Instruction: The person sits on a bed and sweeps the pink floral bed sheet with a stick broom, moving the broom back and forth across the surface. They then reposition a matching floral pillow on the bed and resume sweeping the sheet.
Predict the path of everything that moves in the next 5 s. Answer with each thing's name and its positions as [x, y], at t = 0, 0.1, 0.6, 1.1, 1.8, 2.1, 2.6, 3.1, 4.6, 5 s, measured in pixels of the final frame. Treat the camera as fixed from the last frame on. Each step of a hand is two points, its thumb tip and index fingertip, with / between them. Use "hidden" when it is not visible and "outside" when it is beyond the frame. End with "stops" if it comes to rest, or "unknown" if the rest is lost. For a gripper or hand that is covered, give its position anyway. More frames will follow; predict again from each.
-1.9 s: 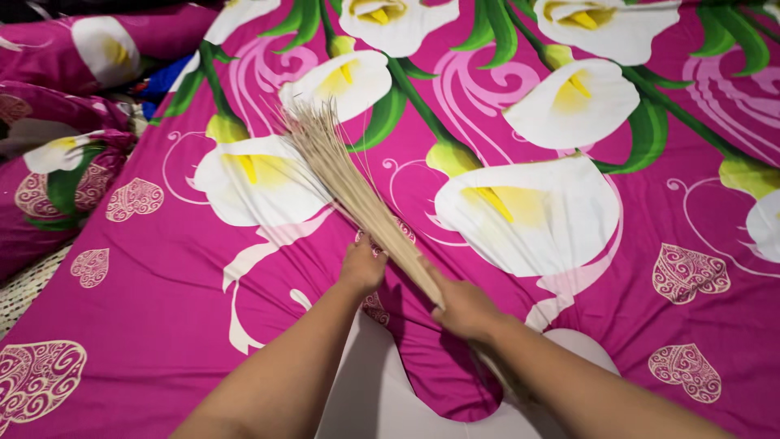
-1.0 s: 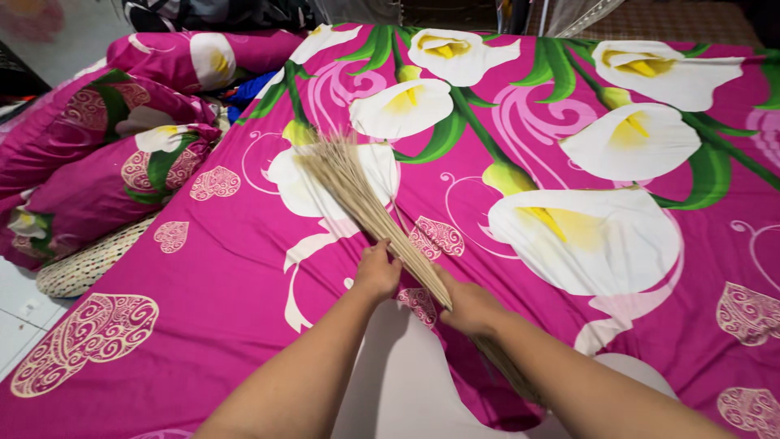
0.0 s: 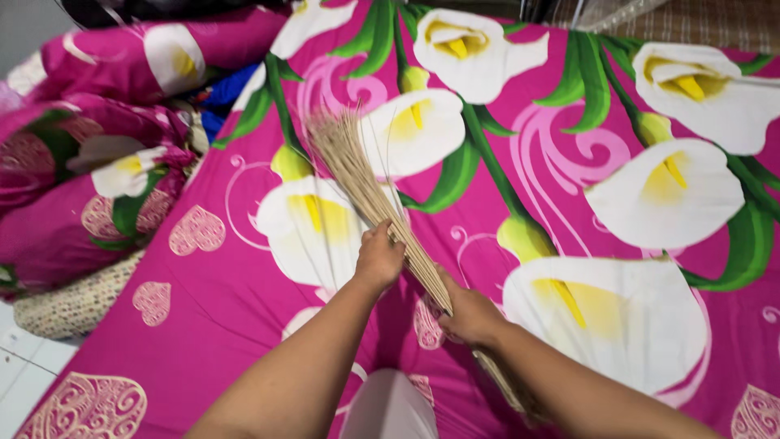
stick broom: [407, 246] [406, 226] [410, 162] [468, 151] [538, 157] [361, 186] [553, 90] [328, 181] [531, 150] outside
left hand: [401, 242]/[384, 218] [394, 230]/[367, 214] [425, 166]/[442, 189] [481, 168]/[481, 183] [397, 171]/[394, 170] [344, 178]/[344, 170] [331, 183]/[332, 176] [302, 191]/[301, 182] [398, 146]/[400, 132] [461, 151]/[464, 139]
right hand: [446, 319]/[445, 261] [430, 296]/[436, 242] [409, 216]/[425, 185] [462, 197]/[462, 201] [508, 192]/[510, 202] [396, 239]/[387, 192] [521, 141]/[544, 117] [379, 233]/[365, 188] [529, 211]/[561, 165] [703, 265]/[756, 262]

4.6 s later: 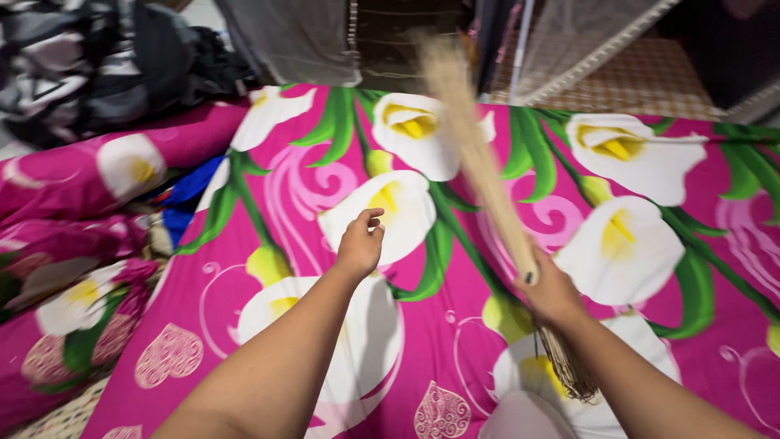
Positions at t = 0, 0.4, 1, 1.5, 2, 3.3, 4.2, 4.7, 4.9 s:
stick broom: [503, 219] [715, 275] [487, 197] [587, 189] [371, 221] [307, 173] [344, 194] [403, 90] [343, 130]
left hand: [380, 227]/[379, 211] [440, 225]/[439, 211] [439, 201]/[437, 188] [410, 203]/[403, 191] [300, 269]/[288, 259] [220, 241]/[217, 230] [261, 215]/[257, 208] [302, 175]/[295, 168] [290, 169]/[283, 164]
right hand: [511, 277]/[532, 232] [659, 302]/[698, 294] [522, 251]/[518, 205] [553, 217]/[585, 208] [418, 245]/[387, 209] [372, 225]/[355, 183] [420, 196]/[387, 180] [432, 127]/[424, 92] [424, 153]/[396, 129]

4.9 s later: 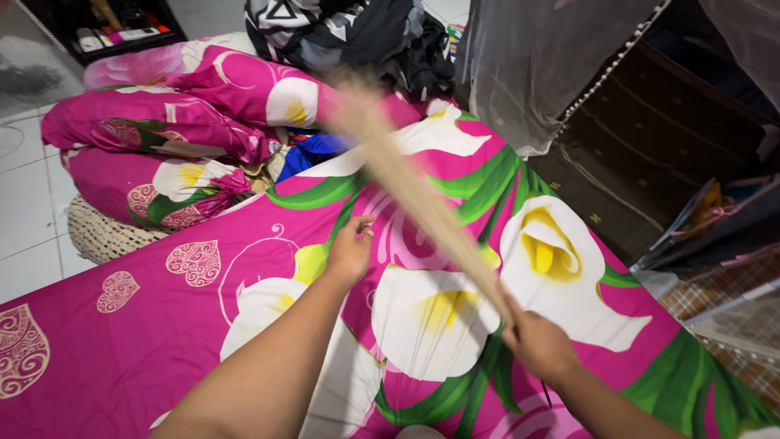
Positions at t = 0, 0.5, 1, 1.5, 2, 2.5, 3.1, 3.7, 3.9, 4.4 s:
stick broom: [448, 234] [563, 239] [449, 258] [551, 225] [388, 227] [288, 286] [137, 282] outside [4, 433] [14, 266]
left hand: [370, 231]/[371, 219] [349, 228]/[350, 216] [367, 201]/[367, 189] [350, 194]/[349, 180] [277, 217]/[264, 203] [149, 307]/[120, 301] [89, 326]/[50, 348] outside outside outside
right hand: [505, 331]/[500, 280] [563, 283]/[581, 244] [518, 330]/[500, 286] [566, 277]/[576, 237] [482, 291]/[458, 251] [363, 266]/[319, 260] [248, 277]/[205, 247] [84, 392]/[7, 430] [124, 358]/[84, 373] [103, 276]/[56, 251]

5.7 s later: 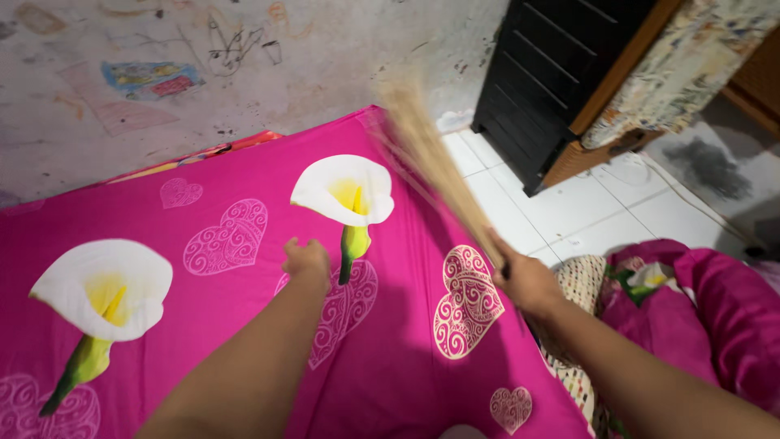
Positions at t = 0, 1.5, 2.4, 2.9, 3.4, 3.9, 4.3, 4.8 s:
stick broom: [469, 213] [246, 240] [427, 200] [400, 243] [458, 219] [327, 350] outside outside
left hand: [314, 243]/[293, 241] [219, 307]/[202, 308] [282, 262]/[267, 256] [259, 269]/[243, 264] [307, 274]/[301, 263] [344, 335]/[320, 338] outside outside
right hand: [494, 277]/[491, 230] [323, 264]/[295, 237] [436, 238]/[437, 203] [448, 271]/[432, 250] [473, 264]/[476, 218] [393, 428]/[383, 354] outside outside

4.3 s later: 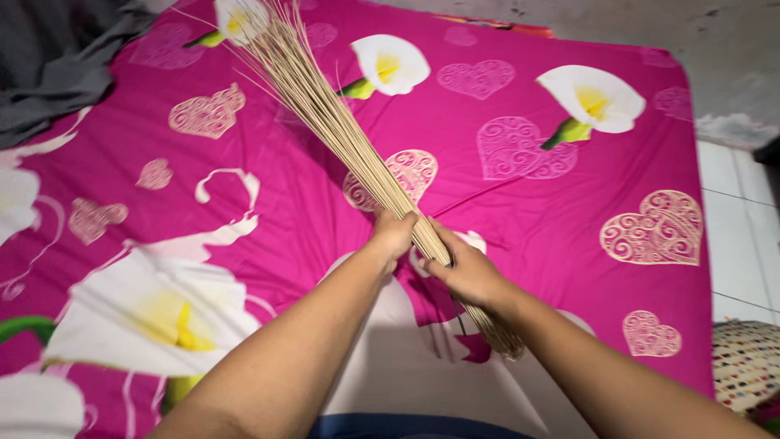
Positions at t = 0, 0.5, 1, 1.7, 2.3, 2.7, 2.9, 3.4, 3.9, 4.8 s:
stick broom: [375, 178] [259, 226] [485, 226] [391, 225] [613, 201] [507, 199] [615, 260] [684, 256] [734, 333] [747, 347]
left hand: [417, 209]/[400, 203] [313, 240]/[325, 241] [320, 227]/[320, 227] [324, 237]/[324, 239] [394, 219]/[397, 219] [419, 219]/[425, 218] [430, 220]/[437, 219] [443, 219]/[451, 220] [438, 227]/[447, 227] [437, 226]/[447, 223]
right hand: [417, 262]/[425, 207] [335, 270]/[315, 231] [482, 256]/[501, 223] [421, 266]/[416, 245] [577, 240]/[624, 215] [512, 244]/[529, 202] [592, 290]/[631, 275] [659, 291]/[707, 268] [709, 320]/[695, 323] [706, 364]/[751, 356]

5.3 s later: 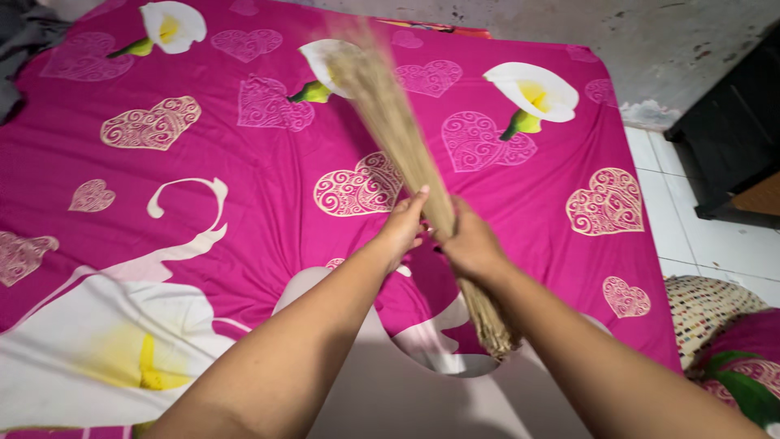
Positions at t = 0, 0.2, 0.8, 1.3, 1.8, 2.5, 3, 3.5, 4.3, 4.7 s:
stick broom: [422, 180] [363, 192] [311, 186] [554, 170] [380, 97] [545, 119] [412, 67] [649, 197] [544, 240] [642, 199]
left hand: [423, 195]/[423, 203] [390, 196]/[391, 200] [336, 206]/[347, 212] [350, 209]/[355, 213] [331, 172]/[334, 173] [339, 140]/[342, 143] [355, 102]/[356, 105] [410, 137]/[411, 140] [429, 192]/[429, 189] [398, 217]/[399, 212]
right hand: [432, 228]/[450, 185] [394, 249]/[401, 207] [353, 228]/[335, 191] [547, 193]/[568, 171] [390, 132]/[390, 95] [525, 143]/[548, 125] [426, 98]/[430, 72] [632, 215]/[661, 201] [564, 289]/[571, 264] [624, 241]/[653, 207]

